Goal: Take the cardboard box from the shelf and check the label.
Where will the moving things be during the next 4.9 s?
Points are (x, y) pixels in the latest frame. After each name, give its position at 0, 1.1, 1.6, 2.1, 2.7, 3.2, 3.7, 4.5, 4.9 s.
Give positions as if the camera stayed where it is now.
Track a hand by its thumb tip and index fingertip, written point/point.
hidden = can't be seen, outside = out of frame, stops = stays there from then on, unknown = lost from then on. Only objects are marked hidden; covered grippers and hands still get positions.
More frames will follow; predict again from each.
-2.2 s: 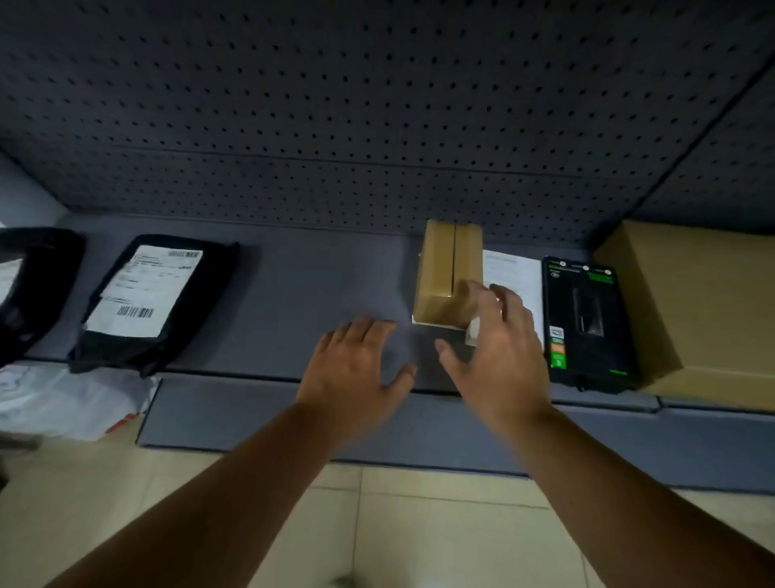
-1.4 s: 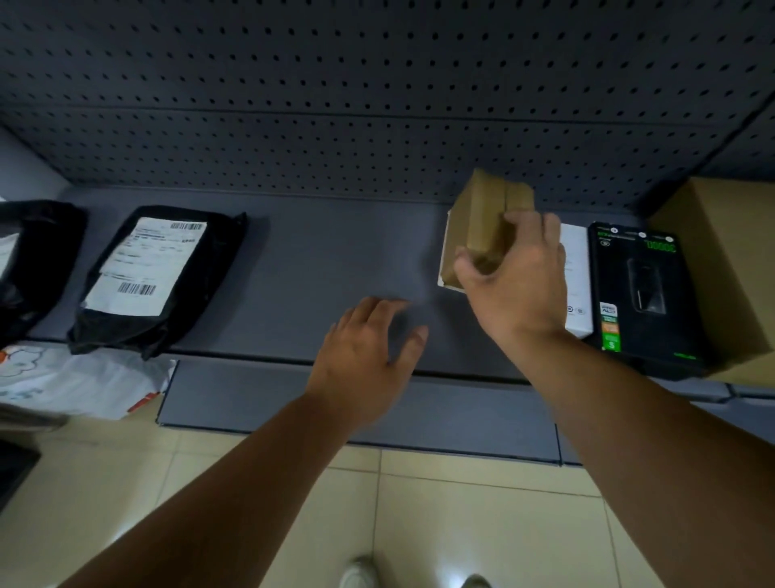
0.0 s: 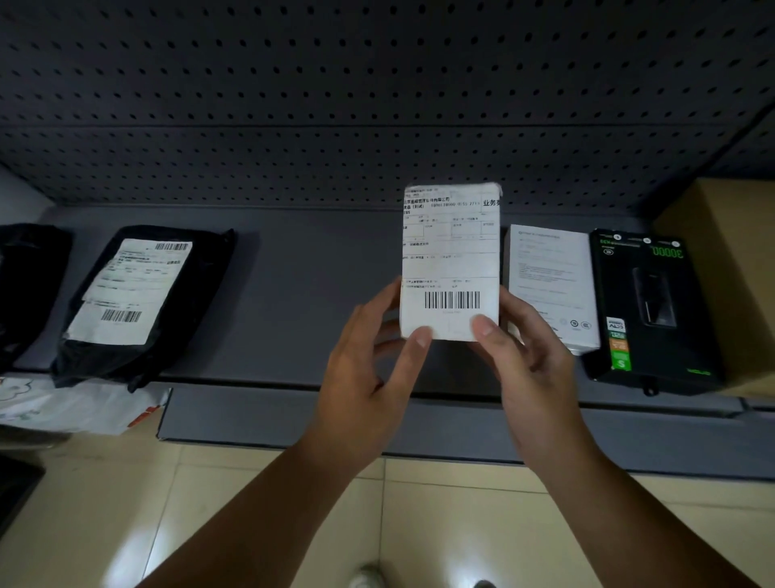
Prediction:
small cardboard box with white label: (451, 261) (388, 282) stops
flat white box: (551, 285) (551, 285) (560, 290) (544, 298) (543, 272) (565, 274) (650, 299) hidden hidden
left hand: (420, 332)/(403, 281) (539, 364)/(518, 320) (539, 348)/(537, 321) (520, 332)/(534, 339) (496, 310)/(507, 323) (534, 336)/(527, 316) (584, 393)/(563, 336) unknown
right hand: (480, 331)/(485, 290) (570, 353)/(576, 312) (559, 353)/(562, 301) (531, 381)/(558, 331) (513, 328)/(549, 287) (593, 330)/(595, 311) (711, 402)/(694, 343) unknown

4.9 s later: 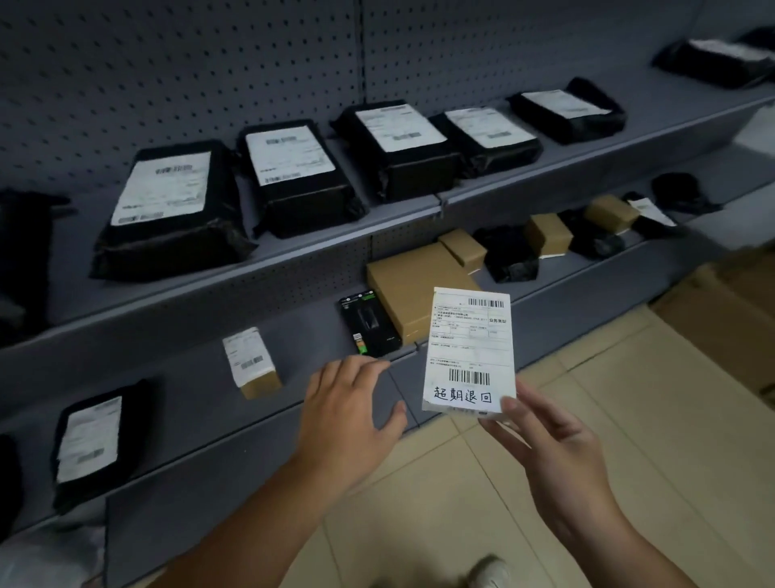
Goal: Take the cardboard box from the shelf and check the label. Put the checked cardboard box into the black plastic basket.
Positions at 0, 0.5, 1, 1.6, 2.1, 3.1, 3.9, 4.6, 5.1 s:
flat white box: (469, 350) (626, 345) outside outside outside outside outside outside outside
left hand: (402, 401)/(387, 368) (563, 377)/(542, 348) (735, 363)/(707, 336) outside outside outside outside outside outside
right hand: (507, 404)/(506, 383) (676, 406)/(673, 385) outside outside outside outside outside outside outside

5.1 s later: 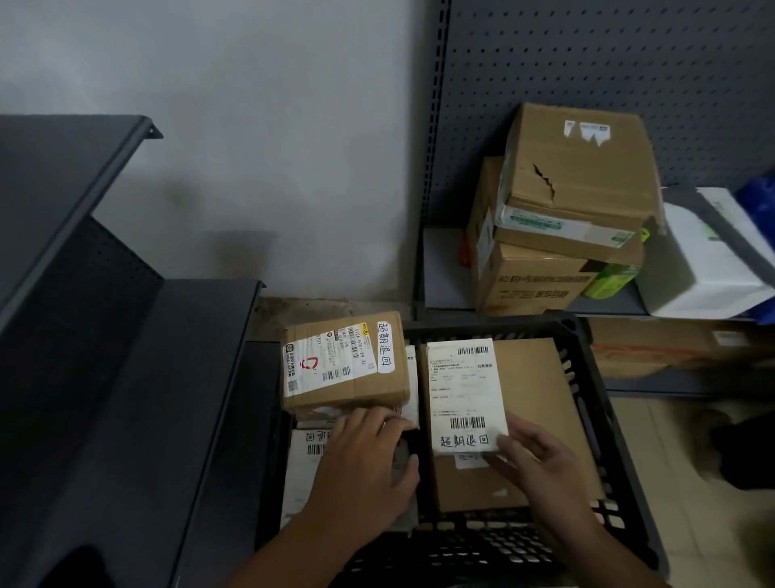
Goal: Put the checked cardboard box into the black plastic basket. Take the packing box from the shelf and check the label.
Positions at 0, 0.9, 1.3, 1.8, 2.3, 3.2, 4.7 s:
flat white box: (466, 395) (471, 375) (471, 375) hidden hidden hidden hidden
left hand: (416, 457)/(414, 431) (402, 476)/(390, 444) outside unknown
right hand: (498, 442)/(498, 421) (435, 485)/(432, 424) outside/(367, 555) unknown

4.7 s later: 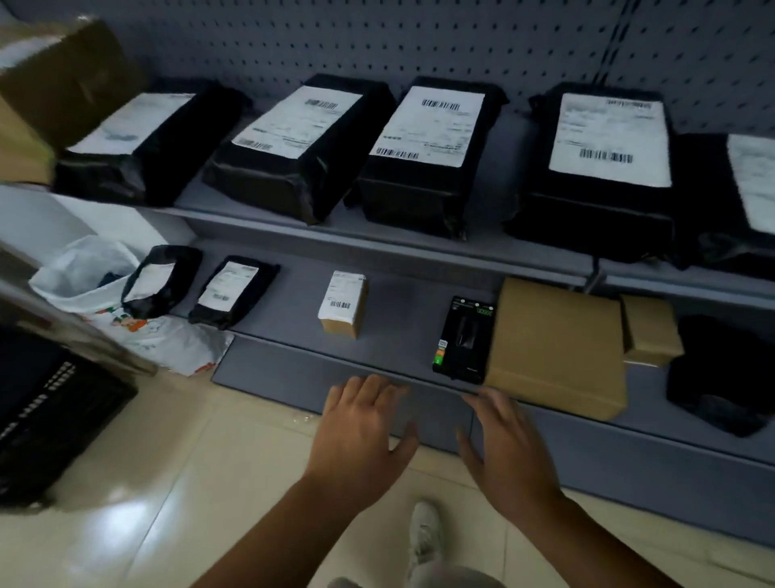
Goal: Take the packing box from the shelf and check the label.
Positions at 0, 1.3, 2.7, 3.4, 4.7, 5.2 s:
black and green packing box: (464, 338) (464, 338) (437, 326) (447, 364) outside hidden
left hand: (411, 424)/(401, 397) (437, 376)/(431, 342) (408, 327)/(409, 296) (419, 354)/(430, 319) outside outside
right hand: (461, 437)/(469, 401) (446, 392)/(475, 370) (456, 318)/(469, 309) (443, 431)/(471, 387) outside unknown

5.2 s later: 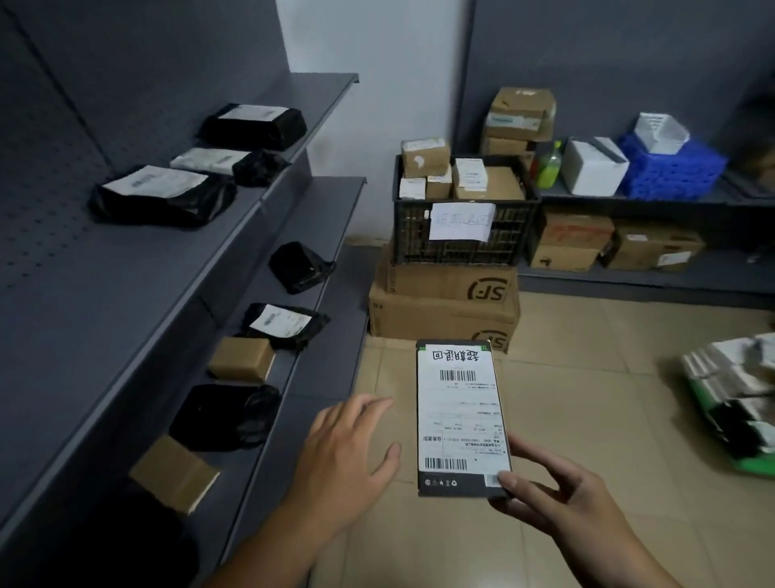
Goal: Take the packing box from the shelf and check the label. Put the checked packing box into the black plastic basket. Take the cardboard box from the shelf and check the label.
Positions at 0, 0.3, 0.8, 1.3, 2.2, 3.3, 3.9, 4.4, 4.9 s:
black and green packing box: (461, 417) (484, 315) (535, 210) (515, 162) (508, 154) (514, 136) hidden hidden hidden
left hand: (396, 445)/(390, 401) (429, 342)/(425, 317) (488, 227)/(484, 216) (478, 166)/(475, 158) (476, 161)/(475, 160) (464, 144)/(454, 139) (458, 192)/(436, 194) (525, 285)/(505, 301) (612, 400)/(600, 436)
right hand: (496, 485)/(499, 444) (508, 360)/(509, 347) (554, 246)/(554, 233) (530, 187)/(532, 179) (520, 171)/(523, 170) (477, 151)/(477, 139) (450, 187)/(431, 180) (506, 285)/(476, 281) (569, 388)/(536, 396)

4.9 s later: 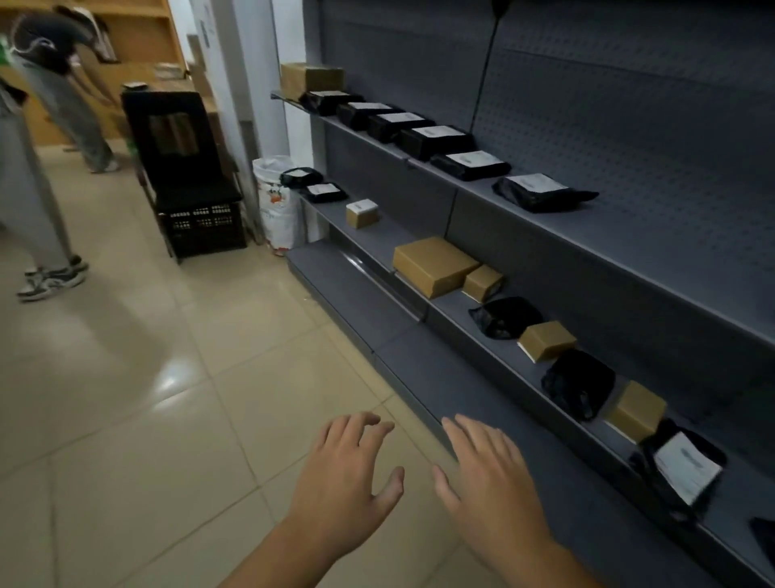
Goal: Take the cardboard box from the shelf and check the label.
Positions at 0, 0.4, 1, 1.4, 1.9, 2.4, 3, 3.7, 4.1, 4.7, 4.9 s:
large flat cardboard box: (435, 265) (435, 265) (435, 265) (435, 265) (435, 265) (435, 265) (435, 265) (435, 265) (429, 263) (428, 235) (423, 245)
left hand: (400, 475)/(390, 434) (372, 390)/(363, 364) (381, 280)/(375, 266) (361, 242)/(361, 233) (363, 222)/(367, 217) (375, 208)/(380, 205) (370, 204)/(379, 207) (391, 245)/(397, 243) (393, 251)/(400, 243) (401, 215)/(407, 208) (397, 218)/(404, 210)
right hand: (433, 483)/(447, 433) (396, 403)/(408, 367) (405, 274)/(413, 258) (390, 245)/(402, 234) (383, 241)/(399, 239) (390, 229)/(403, 230) (386, 234)/(403, 232) (415, 276)/(440, 272) (409, 276)/(441, 271) (423, 227)/(448, 227) (433, 222)/(448, 226)

